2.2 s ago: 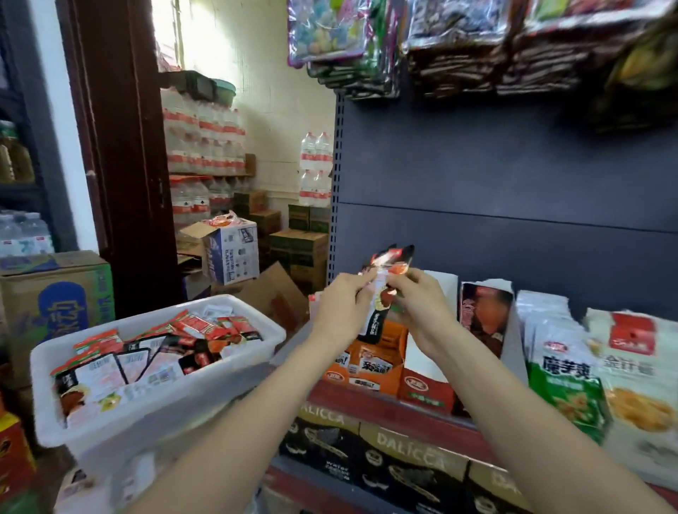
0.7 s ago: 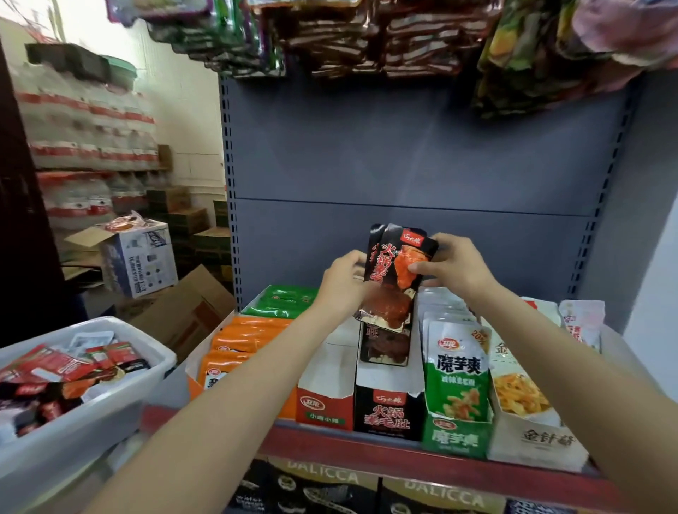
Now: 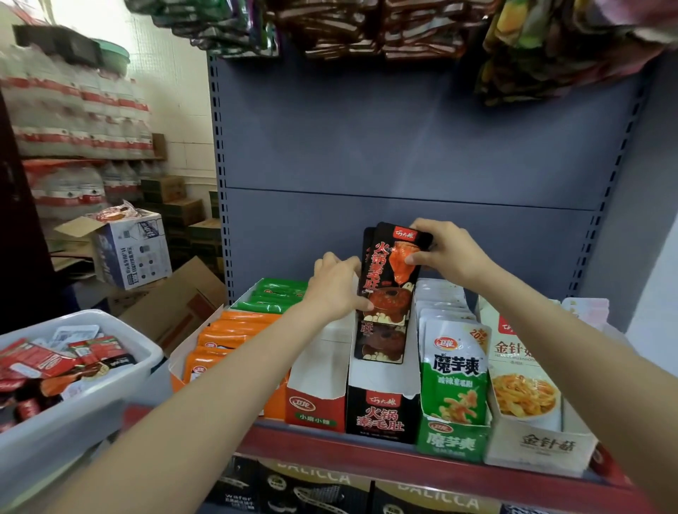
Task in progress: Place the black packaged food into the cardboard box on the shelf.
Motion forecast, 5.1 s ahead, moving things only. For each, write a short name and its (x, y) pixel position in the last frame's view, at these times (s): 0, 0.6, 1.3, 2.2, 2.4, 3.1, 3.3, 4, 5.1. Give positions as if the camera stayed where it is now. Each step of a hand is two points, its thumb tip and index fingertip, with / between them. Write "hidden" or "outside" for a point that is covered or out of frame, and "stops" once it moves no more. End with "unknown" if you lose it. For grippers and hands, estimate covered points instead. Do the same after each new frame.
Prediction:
black snack packets: (389, 276) (386, 300) (381, 323) (378, 328) (369, 344) stops
black snack packets: hidden hidden hidden hidden hidden (10, 399) outside (16, 351) (122, 298)
left hand: (375, 305)/(359, 276) (379, 302)/(360, 246) (372, 297)/(368, 266) (345, 292)/(353, 284) (304, 282)/(313, 276) outside outside outside (60, 264)/(69, 266)
right hand: (404, 256)/(406, 241) (395, 279)/(396, 268) (397, 287)/(391, 275) (391, 278)/(386, 266) (328, 281)/(327, 276) (26, 394)/(42, 358) (16, 418)/(28, 387) (32, 307)/(46, 323) (164, 235)/(168, 258)

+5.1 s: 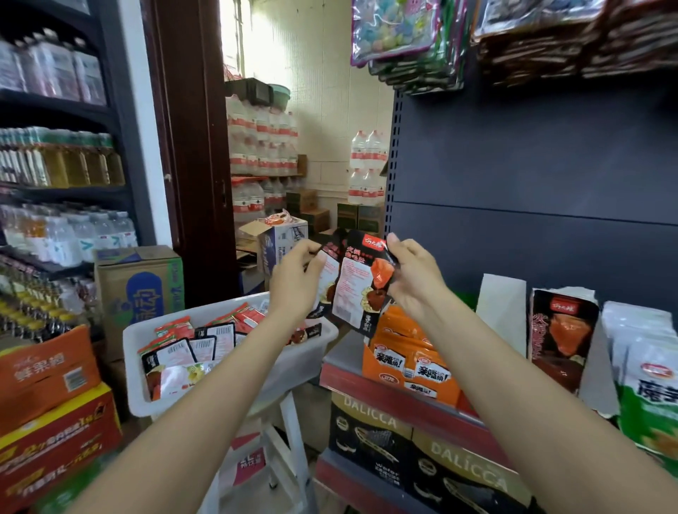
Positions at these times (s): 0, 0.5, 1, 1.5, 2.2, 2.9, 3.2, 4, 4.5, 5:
black snack packets: (356, 280) (392, 300) (434, 279) (518, 275) (544, 281) (583, 274) (594, 272) (580, 287) (566, 327) (563, 343)
left hand: (320, 251)/(323, 254) (366, 258)/(372, 262) (422, 268)/(409, 251) (481, 251)/(494, 250) (572, 254)/(582, 258) (567, 273)/(552, 267) (569, 310)/(565, 264) (554, 320)/(538, 294) (557, 332)/(542, 266) (547, 314)/(550, 283)
right hand: (386, 237)/(391, 254) (417, 241)/(422, 260) (448, 260)/(440, 260) (540, 264)/(553, 274) (587, 246)/(546, 259) (586, 273)/(595, 263) (596, 265)/(613, 260) (596, 274)/(584, 234) (581, 300)/(579, 291) (583, 307)/(574, 293)

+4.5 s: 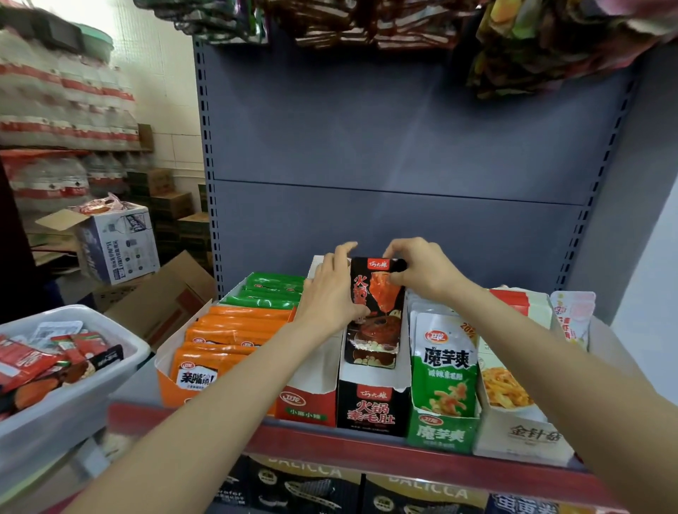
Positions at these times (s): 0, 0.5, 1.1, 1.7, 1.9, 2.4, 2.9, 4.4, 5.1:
black snack packets: (375, 305) (374, 321) (367, 335) stops
black snack packets: hidden hidden hidden hidden (28, 389) (20, 359) (18, 346) (157, 299) (201, 320)
left hand: (371, 309)/(355, 245) (363, 293)/(365, 261) (341, 272)/(343, 262) outside (3, 387)/(10, 382) outside outside (139, 298)/(131, 277) (198, 282)/(202, 269)
right hand: (388, 275)/(385, 267) (391, 281)/(385, 268) (368, 262)/(364, 261) (87, 334)/(86, 321) (89, 363)/(87, 357) (58, 340)/(65, 349) (49, 324)/(51, 335) (198, 277)/(224, 237) (228, 276)/(232, 261)

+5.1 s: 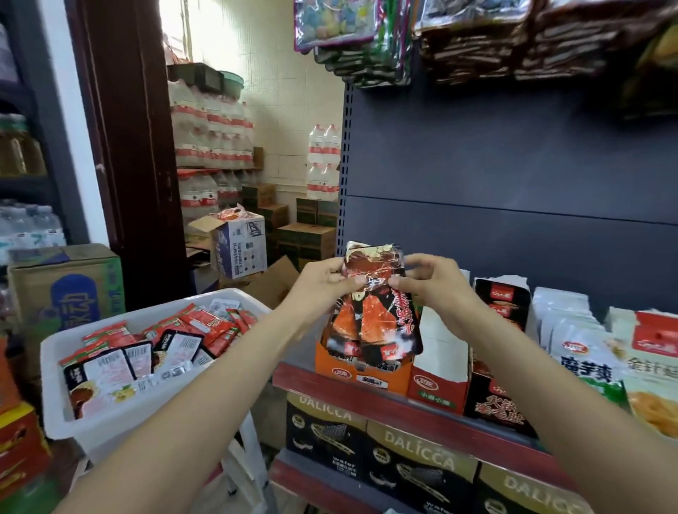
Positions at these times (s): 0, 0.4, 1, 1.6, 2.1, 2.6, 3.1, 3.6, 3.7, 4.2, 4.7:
black snack packets: (373, 303) (423, 279) (472, 276) (462, 268) (446, 272) (471, 287) (502, 303) (504, 320) (505, 323) (504, 335) (503, 339)
left hand: (369, 275)/(366, 266) (397, 282)/(395, 278) (436, 255)/(429, 243) (422, 245)/(424, 237) (415, 245)/(409, 229) (438, 246)/(440, 238) (489, 266)/(504, 257) (499, 328)/(495, 265) (493, 330)/(499, 269) (483, 326)/(493, 273) (484, 328)/(495, 280)
right hand: (389, 273)/(392, 261) (441, 285)/(454, 251) (513, 253)/(514, 277) (521, 315)/(511, 307) (523, 300)/(511, 295) (519, 301)/(518, 295) (531, 280)/(523, 275) (514, 309)/(522, 287) (515, 310)/(520, 288) (524, 311)/(533, 307) (520, 309)/(522, 305)

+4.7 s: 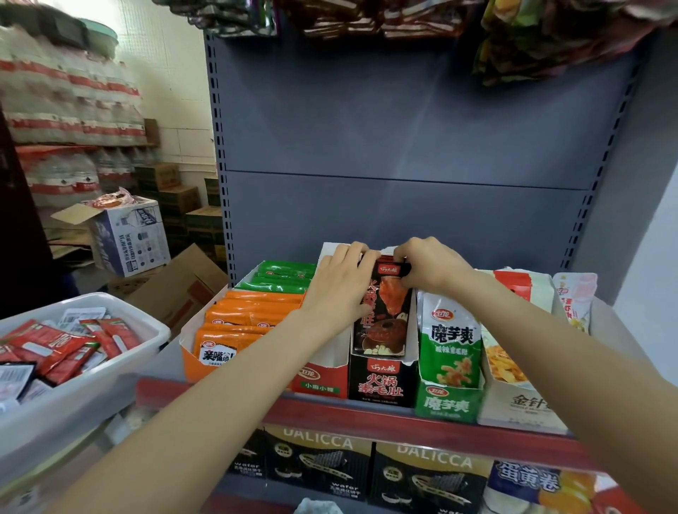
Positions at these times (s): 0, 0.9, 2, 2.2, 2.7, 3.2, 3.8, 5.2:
black snack packets: (385, 312) (385, 315) hidden hidden hidden hidden (358, 328) (358, 328)
black snack packets: hidden hidden outside outside (2, 373) (26, 321) (225, 283) (234, 252)
left hand: (368, 303)/(375, 252) (370, 286)/(373, 247) outside outside outside outside (167, 278)/(166, 278) (226, 258)/(225, 254)
right hand: (400, 279)/(401, 275) (401, 278)/(396, 263) (65, 346)/(61, 324) outside (56, 336)/(50, 338) (113, 287)/(103, 297) (264, 278)/(271, 263) (243, 286)/(236, 258)

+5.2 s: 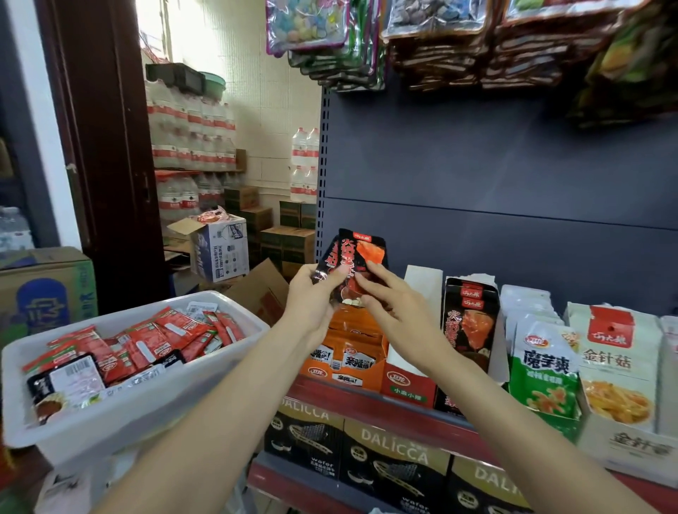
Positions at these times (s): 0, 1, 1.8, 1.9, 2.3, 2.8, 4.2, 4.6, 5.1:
black snack packets: (355, 265) (493, 289) (485, 313) (481, 327) (477, 332) (473, 330) (468, 335) (468, 335) hidden
left hand: (343, 270)/(339, 266) (448, 297)/(457, 298) (451, 289)/(454, 284) (455, 291)/(455, 284) (456, 299)/(454, 294) (451, 278)/(454, 281) (417, 286)/(420, 277) (218, 298)/(221, 301) (131, 375)/(118, 354)
right hand: (360, 293)/(353, 270) (490, 256)/(507, 260) (495, 277)/(497, 265) (490, 294)/(494, 281) (481, 306)/(484, 293) (480, 290)/(471, 285) (440, 286)/(436, 277) (261, 305)/(253, 296) (157, 367)/(160, 328)

